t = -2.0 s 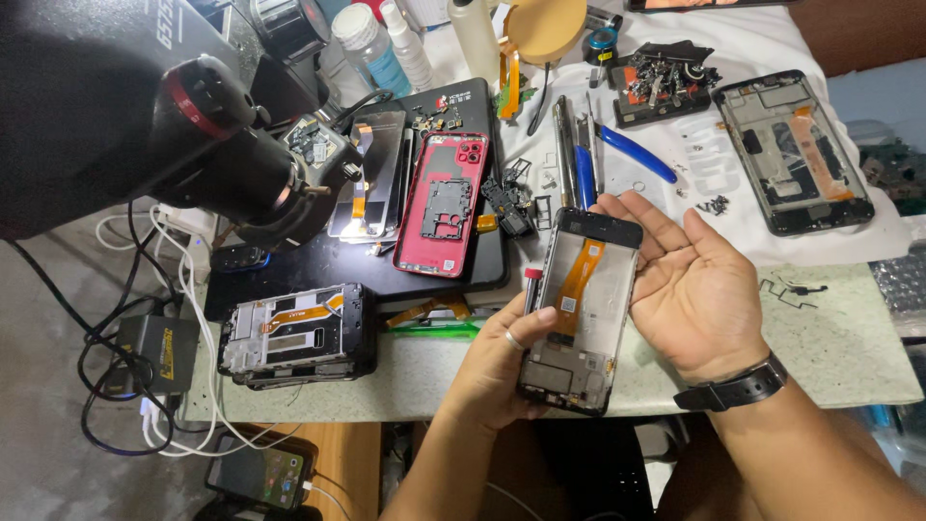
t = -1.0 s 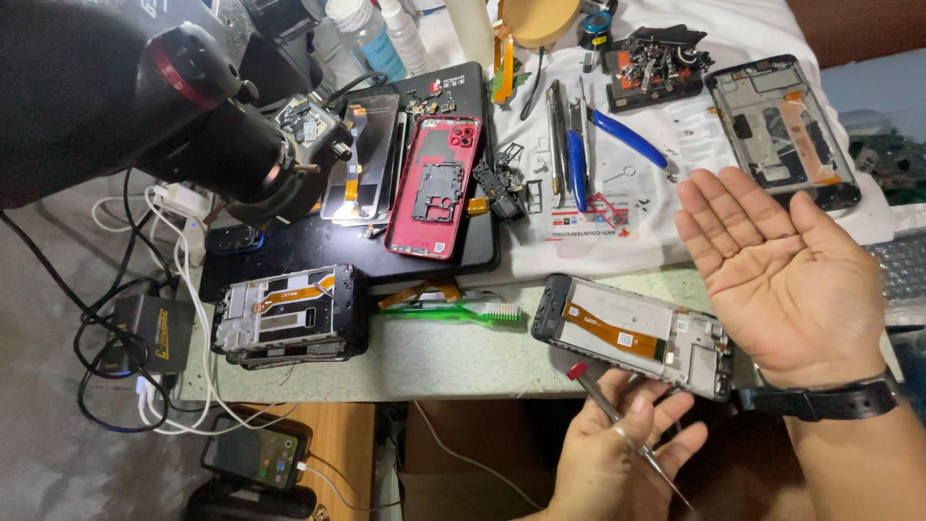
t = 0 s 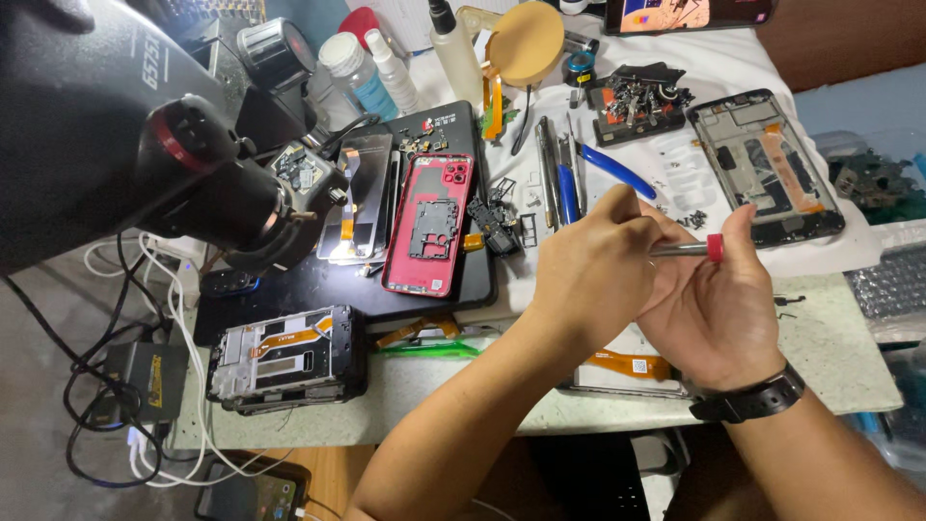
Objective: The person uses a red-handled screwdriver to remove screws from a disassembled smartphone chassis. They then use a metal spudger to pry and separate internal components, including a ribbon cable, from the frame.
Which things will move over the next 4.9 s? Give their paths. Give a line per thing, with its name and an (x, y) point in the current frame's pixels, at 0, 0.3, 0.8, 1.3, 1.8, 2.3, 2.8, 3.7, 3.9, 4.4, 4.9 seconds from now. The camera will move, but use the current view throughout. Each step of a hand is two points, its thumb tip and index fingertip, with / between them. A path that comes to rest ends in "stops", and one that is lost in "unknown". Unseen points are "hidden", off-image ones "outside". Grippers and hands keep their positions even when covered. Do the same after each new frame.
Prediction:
red-capped precision screwdriver: (664, 250) (639, 251) (639, 243) (637, 216) (634, 211) (618, 202) (655, 224) (643, 225) (645, 218) (601, 203) (555, 180)
left hand: (641, 254)/(653, 240) (632, 263)/(643, 234) (627, 267)/(644, 229) (619, 222)/(626, 216) (627, 232)/(628, 205) (628, 218)/(631, 186) (650, 240)/(656, 212) (625, 228)/(615, 223) (622, 227)/(619, 223) (620, 209)/(599, 204) (589, 197)/(575, 193)
right hand: (757, 203)/(633, 210) (737, 201)/(623, 212) (770, 194)/(621, 201) (736, 177)/(613, 174) (740, 175)/(611, 177) (742, 176)/(613, 199) (747, 176)/(610, 166) (894, 162)/(755, 138) (861, 157)/(762, 152) (661, 246)/(643, 218) (647, 236)/(643, 227)

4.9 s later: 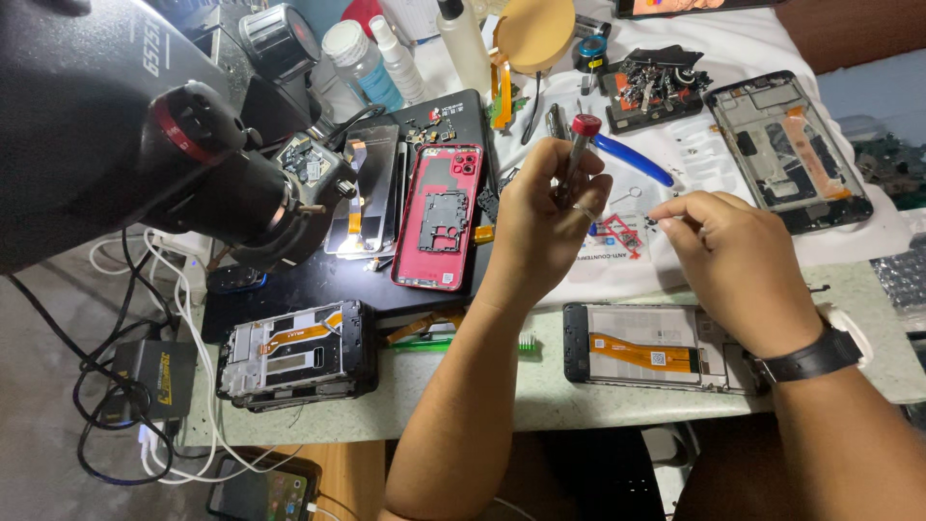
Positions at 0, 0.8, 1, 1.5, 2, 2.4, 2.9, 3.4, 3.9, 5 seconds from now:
red-capped precision screwdriver: (572, 165) (557, 166) (532, 164) (485, 385) (489, 385) (477, 383) (428, 346) (436, 344) (436, 344) (456, 345)
left hand: (607, 182)/(592, 178) (581, 164)/(582, 170) (542, 154)/(564, 153) (509, 355)/(485, 340) (531, 364)/(510, 354) (524, 362)/(496, 351) (451, 335)/(455, 316) (461, 329)/(464, 315) (461, 332)/(469, 316) (487, 337)/(494, 304)
right hand: (666, 222)/(661, 213) (684, 230)/(705, 250) (661, 363)/(656, 286) (672, 392)/(663, 296) (674, 390)/(666, 298) (678, 387)/(662, 297) (615, 366)/(617, 328) (611, 341)/(592, 326) (618, 355)/(611, 316) (617, 385)/(590, 330)

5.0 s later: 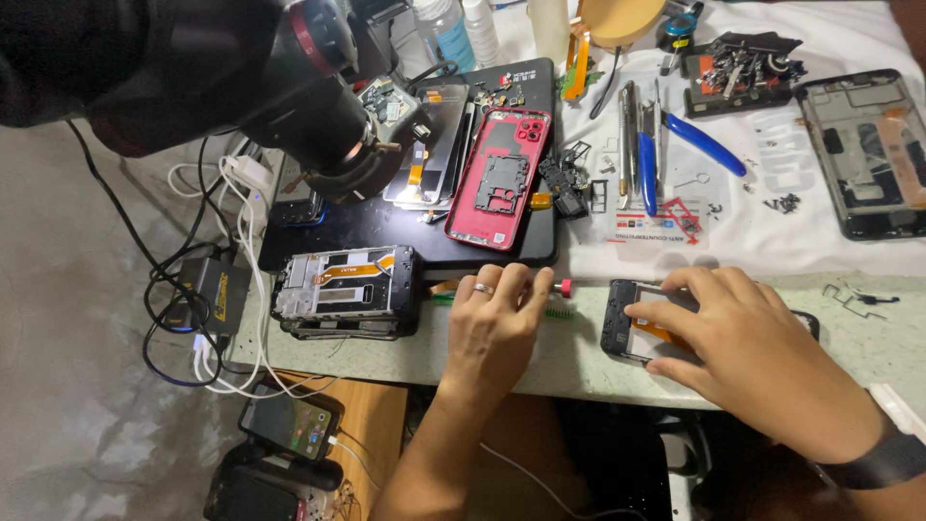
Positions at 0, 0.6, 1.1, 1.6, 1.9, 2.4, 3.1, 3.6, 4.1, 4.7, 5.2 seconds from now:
phone chassis with orange ribbon cable and black end cover: (706, 331) (710, 334) (717, 330) (725, 334) (724, 333) (726, 330) (720, 334) (696, 359) (681, 381) stops
thin metal spudger: (658, 124) (658, 124) (658, 124) (658, 124) (658, 124) (660, 102) (662, 61) (545, 320) (592, 381) (618, 394) (599, 382)
left hand: (533, 301)/(546, 270) (553, 286)/(559, 269) (641, 128)/(639, 128) (630, 124)/(630, 124) (636, 111)/(636, 116) (655, 104)/(658, 99) (676, 39)/(666, 63) (558, 326)/(538, 310) (611, 372)/(600, 370) (632, 391)/(618, 389) (625, 366)/(610, 371)
right hand: (656, 367)/(637, 310) (651, 371)/(641, 305) (662, 371)/(640, 306) (663, 370)/(643, 305) (668, 368)/(649, 305) (673, 366)/(649, 303) (662, 368)/(641, 302) (641, 373)/(644, 290) (640, 381)/(651, 301) (646, 382)/(649, 297) (643, 383)/(652, 291)

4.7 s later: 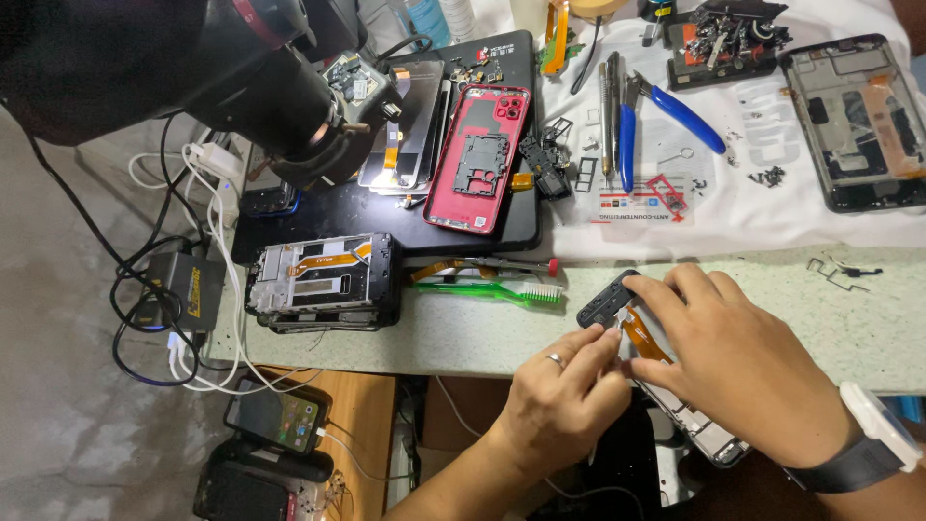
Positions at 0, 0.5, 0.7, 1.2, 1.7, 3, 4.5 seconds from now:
thin metal spudger: (606, 384) (587, 372) (576, 361) (603, 368) (544, 352) (539, 366) (616, 409)
left hand: (620, 381)/(606, 379) (612, 354)/(598, 360) (604, 342)/(589, 341) (630, 375)/(619, 380) (555, 353)/(547, 362) (572, 354)/(546, 353) (629, 393)/(623, 410)
right hand: (635, 369)/(636, 282) (632, 370)/(639, 275) (636, 371)/(643, 273) (640, 370)/(649, 273) (627, 371)/(652, 273) stops

